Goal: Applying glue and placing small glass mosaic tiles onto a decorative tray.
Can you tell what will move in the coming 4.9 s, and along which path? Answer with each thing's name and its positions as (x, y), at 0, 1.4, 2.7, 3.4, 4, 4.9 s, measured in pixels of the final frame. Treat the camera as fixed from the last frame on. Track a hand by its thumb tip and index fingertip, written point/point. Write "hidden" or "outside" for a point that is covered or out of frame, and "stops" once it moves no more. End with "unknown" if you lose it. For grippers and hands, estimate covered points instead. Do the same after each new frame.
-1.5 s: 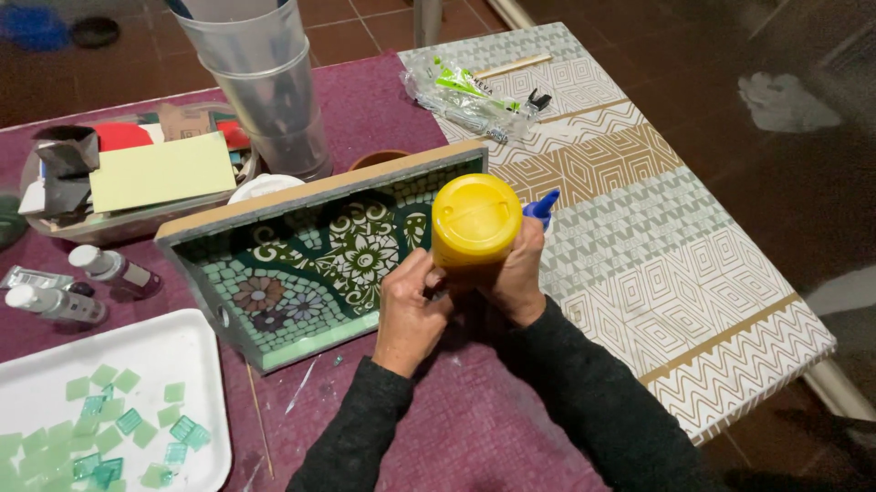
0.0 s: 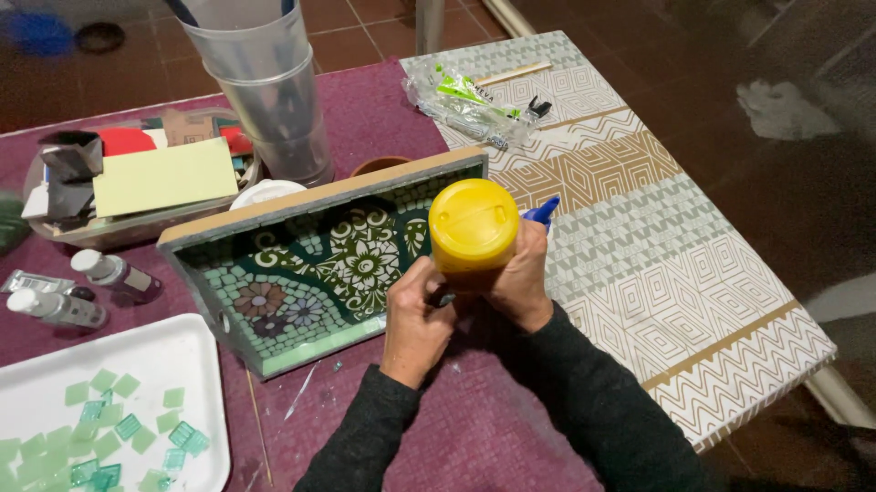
yellow glue bottle: (474, 238) (484, 237) (576, 357) (622, 366) (640, 386) (609, 253)
left hand: (449, 296)/(447, 299) (452, 285)/(441, 295) (432, 292)/(452, 264) (443, 335)/(463, 314) (451, 320)/(445, 248) (485, 330)/(482, 338)
right hand: (461, 240)/(481, 234) (433, 274)/(474, 222) (492, 382)/(564, 307) (654, 391)/(632, 347) (661, 421)/(654, 372) (616, 246)/(625, 248)

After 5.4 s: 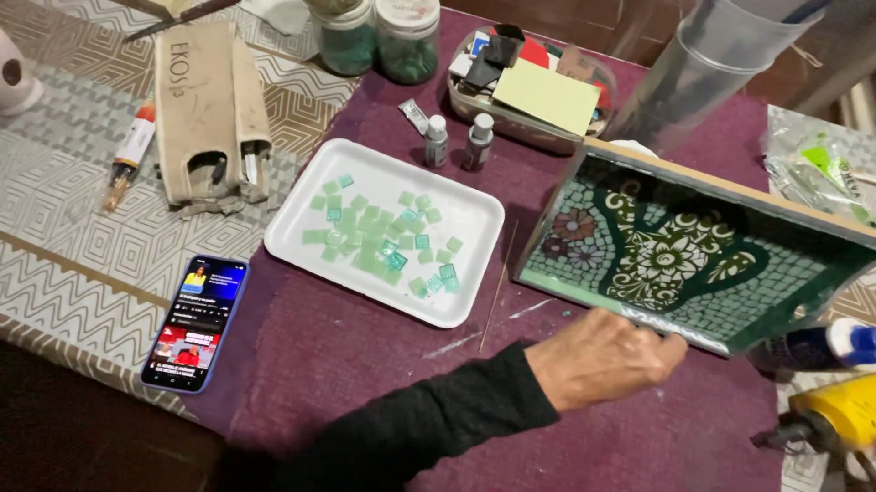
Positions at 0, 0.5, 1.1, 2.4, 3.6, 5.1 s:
pale green glass tile: hidden hidden hidden (588, 316) (643, 319) (646, 310)
left hand: (653, 337)/(649, 348) (432, 210)/(451, 158) (423, 200)/(424, 187) (559, 294)/(577, 308) (579, 362)/(587, 330) (578, 357)/(591, 325)

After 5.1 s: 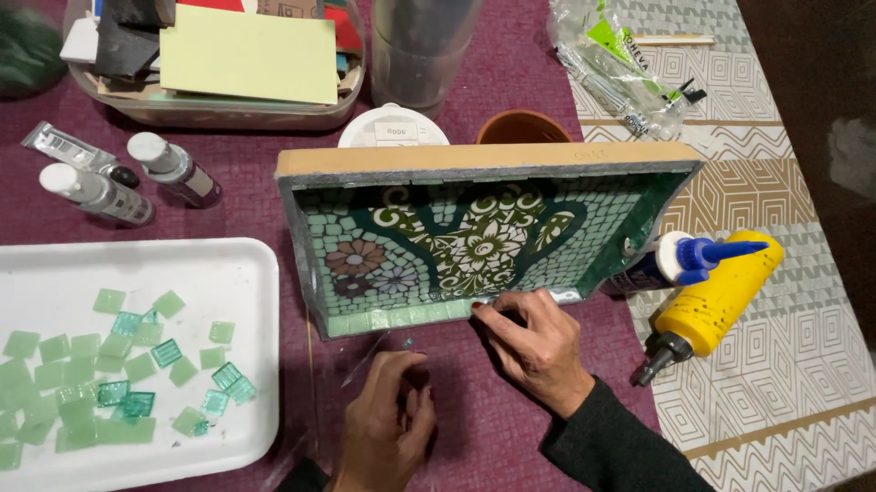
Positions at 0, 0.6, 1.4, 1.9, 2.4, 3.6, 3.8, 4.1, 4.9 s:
pale green glass tile: hidden hidden hidden hidden hidden hidden hidden (105, 311) (358, 374)
left hand: (426, 396)/(424, 358) (424, 399)/(423, 359) (420, 400)/(425, 361) (420, 400)/(425, 361) (427, 413)/(432, 377) (112, 345)/(103, 318) (112, 349)/(91, 336) (98, 334)/(79, 326) (339, 386)/(349, 371)
right hand: (481, 317)/(476, 307) (495, 332)/(487, 308) (504, 331)/(496, 304) (487, 340)/(480, 313) (487, 334)/(475, 306) (501, 346)/(489, 319) (497, 348)/(487, 325) (496, 348)/(486, 329) (476, 428)/(467, 406)

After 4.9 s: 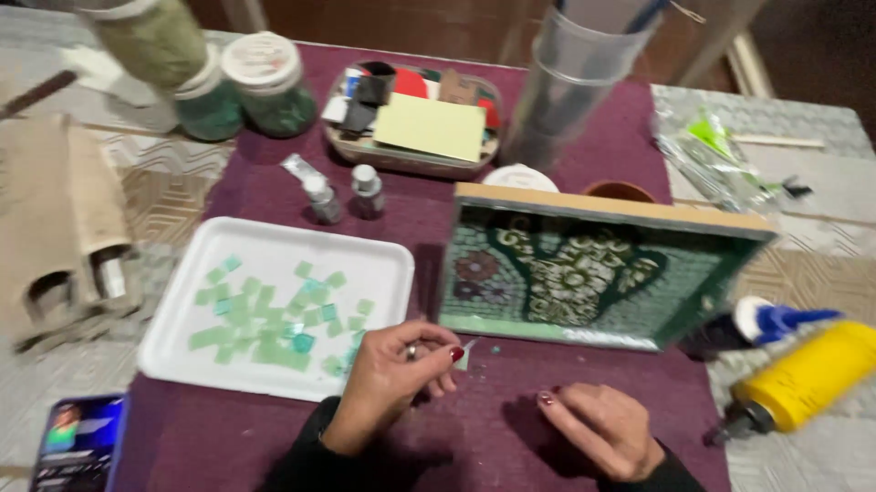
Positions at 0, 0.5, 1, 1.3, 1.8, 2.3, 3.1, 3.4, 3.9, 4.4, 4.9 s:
pale green glass tile: (460, 359) (519, 403) (586, 331) (575, 332) stops
left hand: (450, 357)/(458, 350) (506, 409)/(508, 404) (511, 399)/(515, 384) (512, 399)/(517, 384) (511, 400)/(517, 385) (516, 398)/(521, 384) (517, 398)/(521, 385) (516, 397)/(522, 384) (516, 403)/(529, 377) (282, 261)/(269, 241) (257, 280)/(240, 270)
right hand: (551, 426)/(546, 402) (546, 418)/(538, 401) (600, 340)/(603, 326) (590, 341)/(588, 330) (586, 343)/(581, 330) (582, 338)/(580, 327) (584, 348)/(584, 324) (586, 353)/(578, 327) (587, 354)/(580, 325) (595, 369)/(587, 335) (595, 361)/(588, 334)

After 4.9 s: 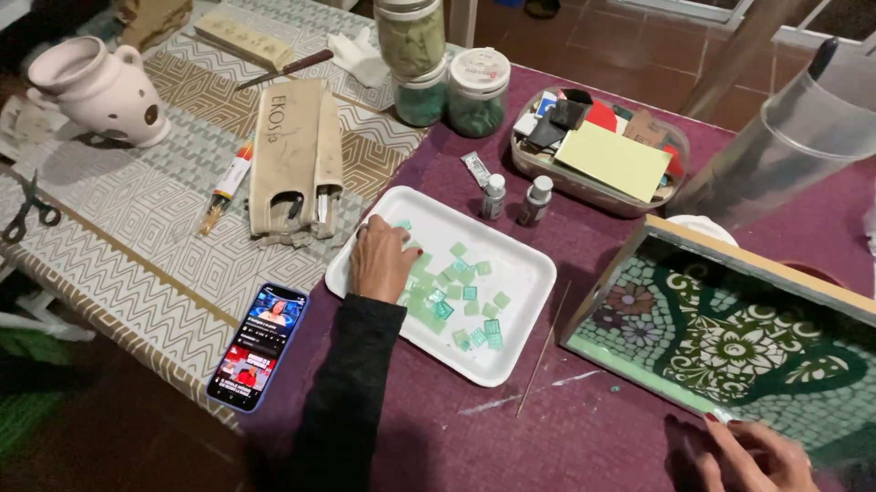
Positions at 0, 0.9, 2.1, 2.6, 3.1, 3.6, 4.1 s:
pale green glass tile: hidden (613, 391) (738, 414) (735, 415) stops
left hand: (413, 250)/(403, 238) (597, 397)/(616, 382) (632, 471)/(657, 440) (632, 466)/(653, 454) stops
right hand: (711, 454)/(713, 422) (679, 464)/(685, 444) (739, 436)/(750, 422) (737, 427)/(742, 415) (731, 426)/(736, 415) (722, 426)/(732, 407) (721, 429)/(738, 406)

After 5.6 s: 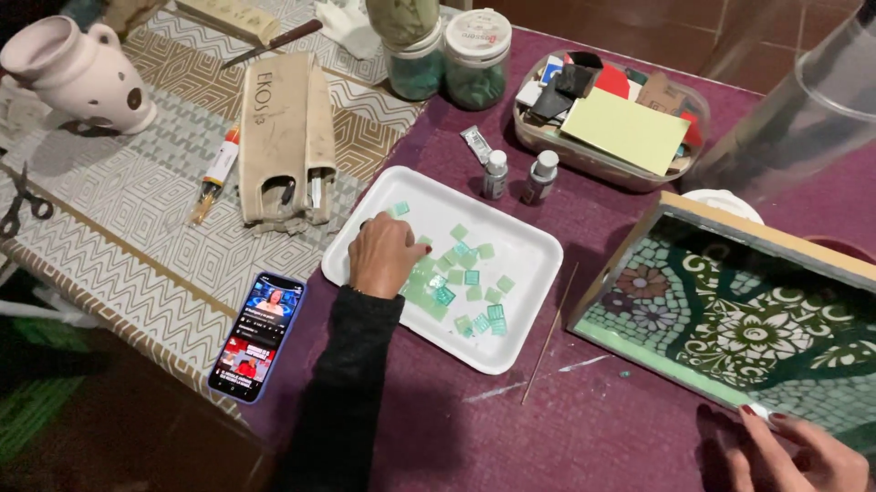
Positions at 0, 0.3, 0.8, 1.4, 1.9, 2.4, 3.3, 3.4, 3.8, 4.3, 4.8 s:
pale green glass tile: hidden hidden (657, 425) (778, 424) (770, 407) (770, 406) stops
left hand: (422, 248)/(403, 252) (419, 254)/(406, 257) (643, 414)/(651, 412) (673, 459)/(702, 428) (671, 462)/(706, 441) (671, 462)/(704, 441) (676, 462)/(710, 442) (676, 462)/(709, 442) (676, 462)/(711, 443) (676, 464)/(712, 443) (683, 465)/(731, 443)
right hand: (738, 447)/(751, 412) (735, 447)/(743, 411) (693, 477)/(686, 458) (763, 442)/(779, 427) (766, 425)/(773, 408) (762, 427)/(767, 406) (779, 432)/(786, 412) (767, 431)/(774, 413) (758, 437)/(764, 406) (748, 443)/(742, 397) (757, 449)/(763, 404)

